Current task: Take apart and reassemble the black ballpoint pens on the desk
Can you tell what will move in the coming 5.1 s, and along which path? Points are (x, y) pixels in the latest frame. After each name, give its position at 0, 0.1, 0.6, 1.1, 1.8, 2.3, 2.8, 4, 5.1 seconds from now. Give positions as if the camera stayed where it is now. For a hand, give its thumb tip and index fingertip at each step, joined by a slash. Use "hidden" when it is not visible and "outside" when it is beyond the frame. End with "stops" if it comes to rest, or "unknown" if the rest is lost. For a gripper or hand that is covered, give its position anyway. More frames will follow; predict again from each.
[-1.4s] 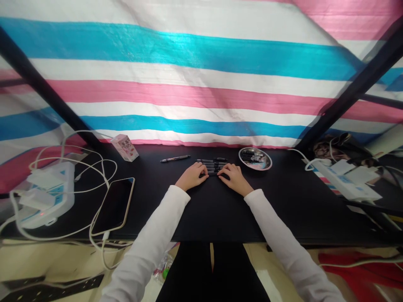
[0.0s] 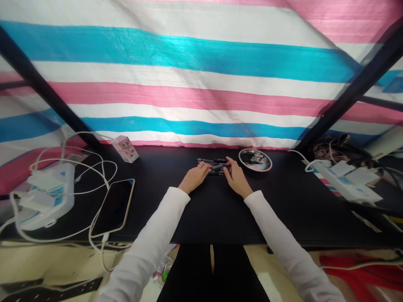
black ballpoint pen: (210, 168) (213, 170) (211, 174) (213, 176) (214, 175) (213, 175) (212, 176) (210, 175) (205, 177)
left hand: (209, 170)/(211, 168) (214, 174)/(215, 171) (212, 174)/(210, 175) (215, 177)/(214, 177) (215, 177)/(213, 178) (214, 176)/(213, 177) (213, 176)/(212, 178) (210, 174)/(209, 179) (211, 181)/(210, 178)
right hand: (225, 169)/(224, 159) (225, 169)/(222, 164) (219, 175)/(219, 179) (221, 173)/(220, 178) (221, 174)/(221, 176) (219, 177)/(220, 173) (220, 177)/(219, 176) (222, 175)/(223, 174) (228, 171)/(228, 168)

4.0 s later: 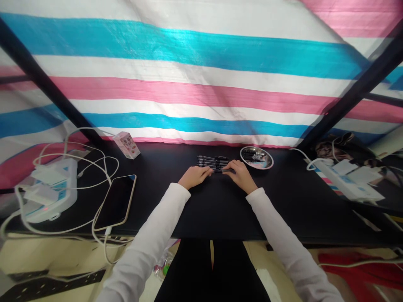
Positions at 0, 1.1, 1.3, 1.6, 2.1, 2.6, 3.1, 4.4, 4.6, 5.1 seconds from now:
black ballpoint pen: (211, 172) (206, 174) (205, 173) hidden hidden hidden (203, 172) (205, 175) (209, 175) (209, 174)
thin pen ink refill: (219, 172) (223, 169) (222, 169) (221, 168) (223, 167) (231, 163) (242, 159) hidden hidden hidden
left hand: (211, 171)/(210, 176) (212, 178)/(211, 175) (211, 175)/(211, 173) (209, 165)/(210, 167) (212, 168)/(210, 170) (208, 166)/(207, 168) (211, 171)/(209, 174) (209, 179)/(205, 178) (209, 178)/(208, 174) (210, 175)/(212, 175)
right hand: (224, 172)/(224, 171) (230, 168)/(229, 166) (230, 168)/(228, 166) (228, 169)/(227, 167) (231, 168)/(230, 165) (239, 164)/(237, 161) (247, 161)/(245, 159) (225, 171)/(222, 167) stops

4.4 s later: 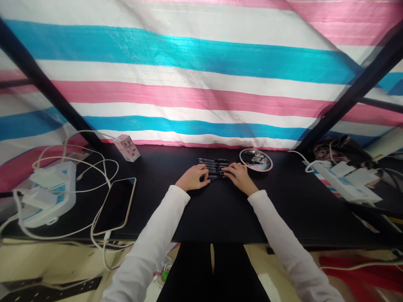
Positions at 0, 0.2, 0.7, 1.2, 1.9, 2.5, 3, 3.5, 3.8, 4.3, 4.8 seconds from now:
left hand: (210, 181)/(206, 180) (209, 180)/(208, 176) (210, 178)/(212, 178) (209, 178)/(212, 178) (209, 176)/(211, 176) (191, 167)/(192, 161) (192, 166)/(193, 162) (192, 166)/(195, 164) (190, 165)/(193, 166) (208, 174)/(211, 175) (212, 179)/(212, 179)
right hand: (225, 173)/(222, 170) (223, 176)/(221, 172) (224, 176)/(220, 172) (224, 176)/(221, 174) (228, 171)/(225, 169) (240, 176)/(233, 165) (239, 176)/(232, 165) (239, 176)/(232, 165) (240, 175)/(232, 165) (231, 174)/(223, 175) (230, 174)/(224, 175)

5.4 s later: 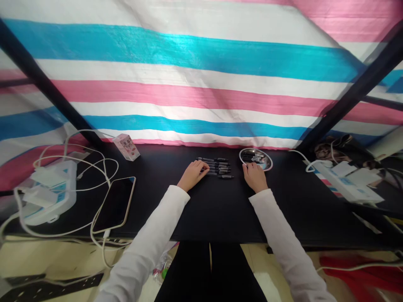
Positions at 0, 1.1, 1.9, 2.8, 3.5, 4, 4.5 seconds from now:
right hand: (244, 166)/(246, 166) (242, 162)/(236, 162) (226, 169)/(221, 165) stops

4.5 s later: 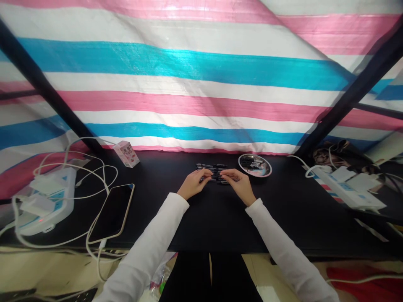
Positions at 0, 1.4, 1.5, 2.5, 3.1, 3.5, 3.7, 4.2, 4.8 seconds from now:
left hand: (210, 178)/(211, 175) (208, 179)/(212, 177) (208, 178)/(210, 176) (200, 174)/(203, 173) (203, 178)/(206, 176) (210, 182)/(214, 181) stops
right hand: (224, 177)/(221, 173) (222, 176)/(221, 172) (223, 177)/(224, 165) (227, 176)/(226, 174) (224, 179)/(223, 176) (220, 182)/(218, 181) (220, 181)/(219, 179) (219, 181)/(220, 174) (220, 182)/(220, 179)

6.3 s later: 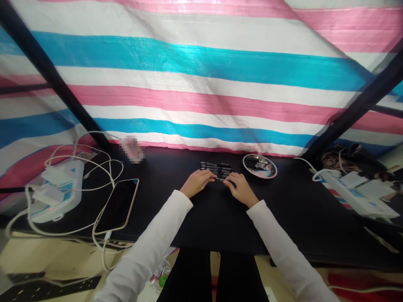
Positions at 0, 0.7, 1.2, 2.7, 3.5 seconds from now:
black ballpoint pen: (217, 179) (218, 178) (216, 177) (209, 181) (194, 173)
left hand: (214, 179)/(216, 179) (213, 177)/(216, 176) (208, 161)/(212, 161) (200, 161)/(198, 169) (193, 158)/(194, 157)
right hand: (225, 181)/(226, 185) (223, 181)/(225, 188) (222, 177)/(215, 187) (227, 173)/(217, 185) (229, 173)/(218, 183)

